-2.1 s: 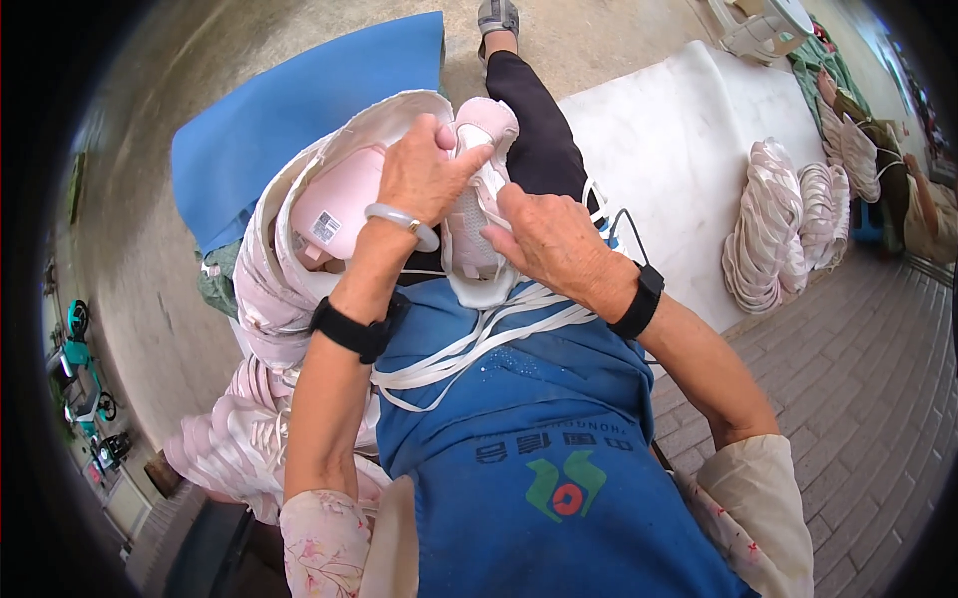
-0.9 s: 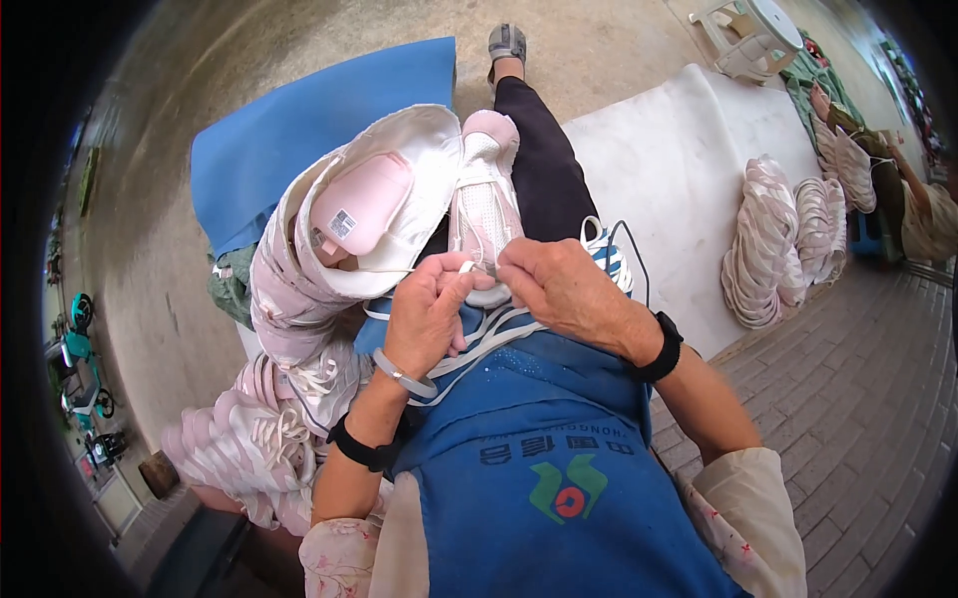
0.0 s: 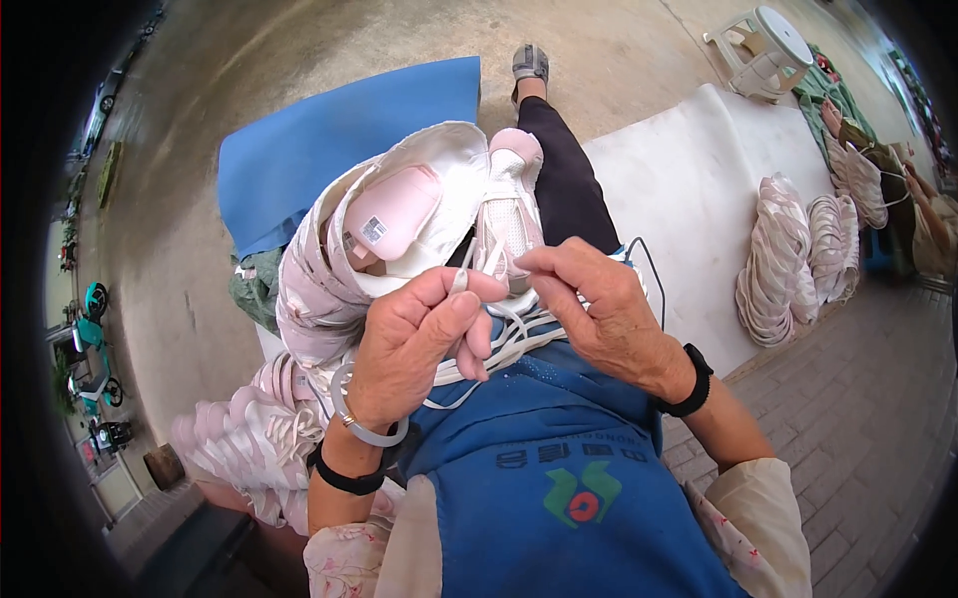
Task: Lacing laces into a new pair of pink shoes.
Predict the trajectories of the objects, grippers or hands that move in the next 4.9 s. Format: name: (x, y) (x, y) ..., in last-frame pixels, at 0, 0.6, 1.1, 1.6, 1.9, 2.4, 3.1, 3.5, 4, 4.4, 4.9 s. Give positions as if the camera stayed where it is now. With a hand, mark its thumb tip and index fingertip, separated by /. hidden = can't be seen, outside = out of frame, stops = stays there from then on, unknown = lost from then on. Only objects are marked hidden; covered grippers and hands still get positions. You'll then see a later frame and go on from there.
white flat shoelace: (476, 284) (386, 457) (540, 398) (547, 368) (645, 268) (758, 254) (802, 279) (824, 329) (770, 282) (731, 376) (421, 251)
right hand: (534, 310)/(520, 282) (431, 424)/(423, 406) (503, 563)/(487, 544) (560, 566)/(510, 556) (839, 271)/(816, 218) unknown

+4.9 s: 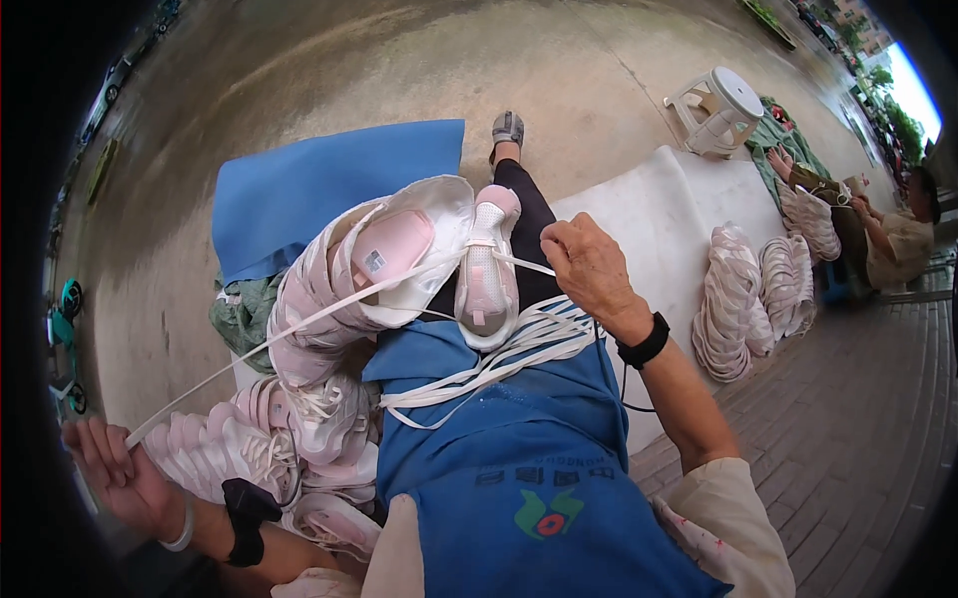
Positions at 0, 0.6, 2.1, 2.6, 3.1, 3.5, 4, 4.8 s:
white flat shoelace: (427, 268) (477, 249) (472, 248) (473, 249) (477, 245) (484, 245) (488, 276) (492, 253)
right hand: (548, 237)/(552, 240) (494, 256)/(503, 258) (491, 259)/(504, 257) (490, 261)/(502, 259) (494, 255)/(505, 246) (503, 249)/(511, 249) (486, 305)/(495, 307) (524, 278)/(539, 273)

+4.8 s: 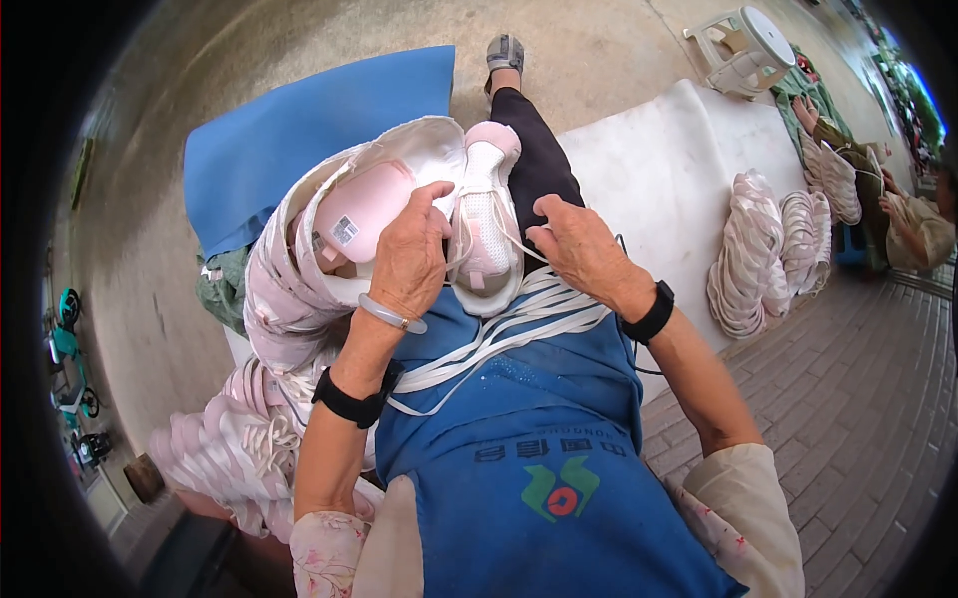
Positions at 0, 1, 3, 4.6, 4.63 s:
white flat shoelace: (494, 206) (472, 255) (553, 327) (477, 202) (480, 203)
left hand: (442, 209)/(447, 190) (458, 251)/(481, 247) (479, 232)/(499, 237) (115, 456)/(116, 445) (112, 460)/(112, 447)
right hand: (533, 234)/(551, 227) (479, 260)/(471, 274) unknown

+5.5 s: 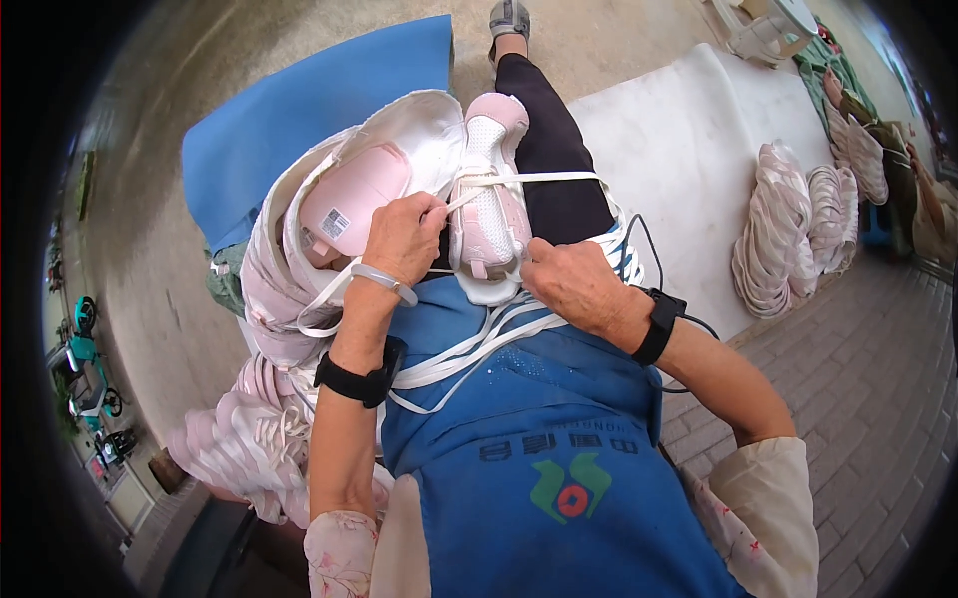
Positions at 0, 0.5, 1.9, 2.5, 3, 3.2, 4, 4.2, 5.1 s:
white flat shoelace: (482, 182) (486, 181) (485, 182) (475, 182) (487, 181) (498, 183) (464, 203) (476, 199) (468, 220)
left hand: (443, 209)/(439, 215) (414, 195)/(421, 168) (473, 235)/(476, 217) (95, 418)/(102, 413) (486, 244)/(481, 233) (476, 229)/(468, 230) (358, 232)/(373, 216) (476, 231)/(478, 220) (447, 266)/(447, 261)
right hand: (537, 284)/(543, 279) (602, 221)/(605, 215) (518, 184)/(520, 189) (514, 195)/(530, 177) (515, 215)/(527, 204) (532, 208)/(532, 197) (528, 211)/(516, 193) (513, 202)/(512, 197) (494, 247)/(488, 237)

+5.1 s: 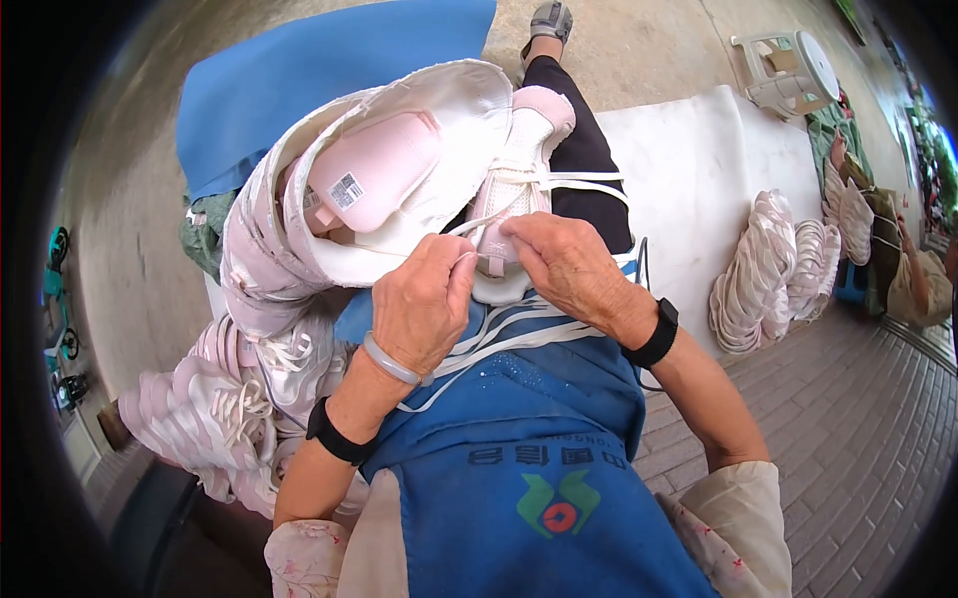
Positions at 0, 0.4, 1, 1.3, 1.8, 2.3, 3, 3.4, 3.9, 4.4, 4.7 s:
white flat shoelace: (494, 214) (462, 213) (475, 207) (492, 221) (479, 198) (485, 182) stops
left hand: (466, 257)/(467, 253) (383, 222)/(386, 212) (460, 223)/(458, 226) (480, 237)/(473, 238) (453, 220)/(449, 221) (471, 198)/(466, 193) (469, 184)/(463, 184) (469, 178)/(462, 182) stops
right hand: (514, 247)/(508, 234) (515, 218)/(513, 205) (472, 229)/(495, 224) (493, 238)/(504, 233) (487, 238)/(502, 195) (482, 234)/(498, 189) (501, 200)/(498, 192) (496, 200)/(497, 188) (495, 194)/(495, 185) (492, 192)/(499, 193) (495, 188)/(501, 190)

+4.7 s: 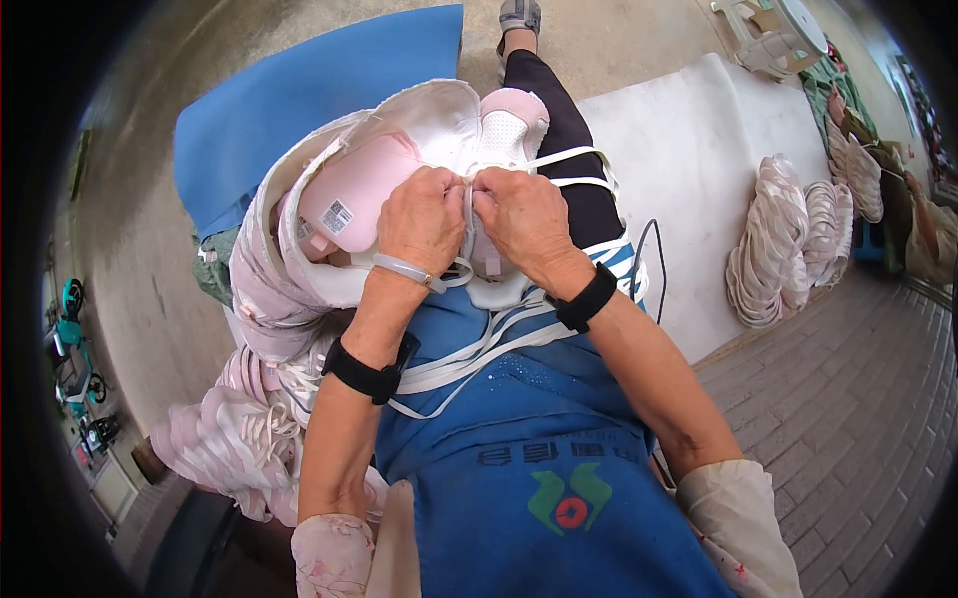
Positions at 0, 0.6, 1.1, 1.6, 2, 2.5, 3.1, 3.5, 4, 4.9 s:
white flat shoelace: (472, 179) (501, 237) (517, 180) (519, 201) (516, 235) (526, 257) (557, 286) (555, 227) (564, 239) (502, 192)
left hand: (457, 184)/(453, 186) (485, 246)/(503, 276) (502, 198)/(522, 228) (499, 198)/(520, 237) (501, 212)/(528, 242) (572, 336)/(565, 344) (530, 155)/(498, 96) (521, 150)/(484, 101) (501, 131)/(472, 101) (476, 194)/(478, 175)
right hand: (480, 192)/(488, 192) (552, 297)/(556, 296) (530, 253)/(534, 251) (526, 282)/(535, 289) (516, 341)/(528, 336) (526, 214)/(483, 242) (609, 378)/(590, 381) (549, 242)/(524, 249) (615, 270)/(615, 285) (514, 194)/(527, 185)

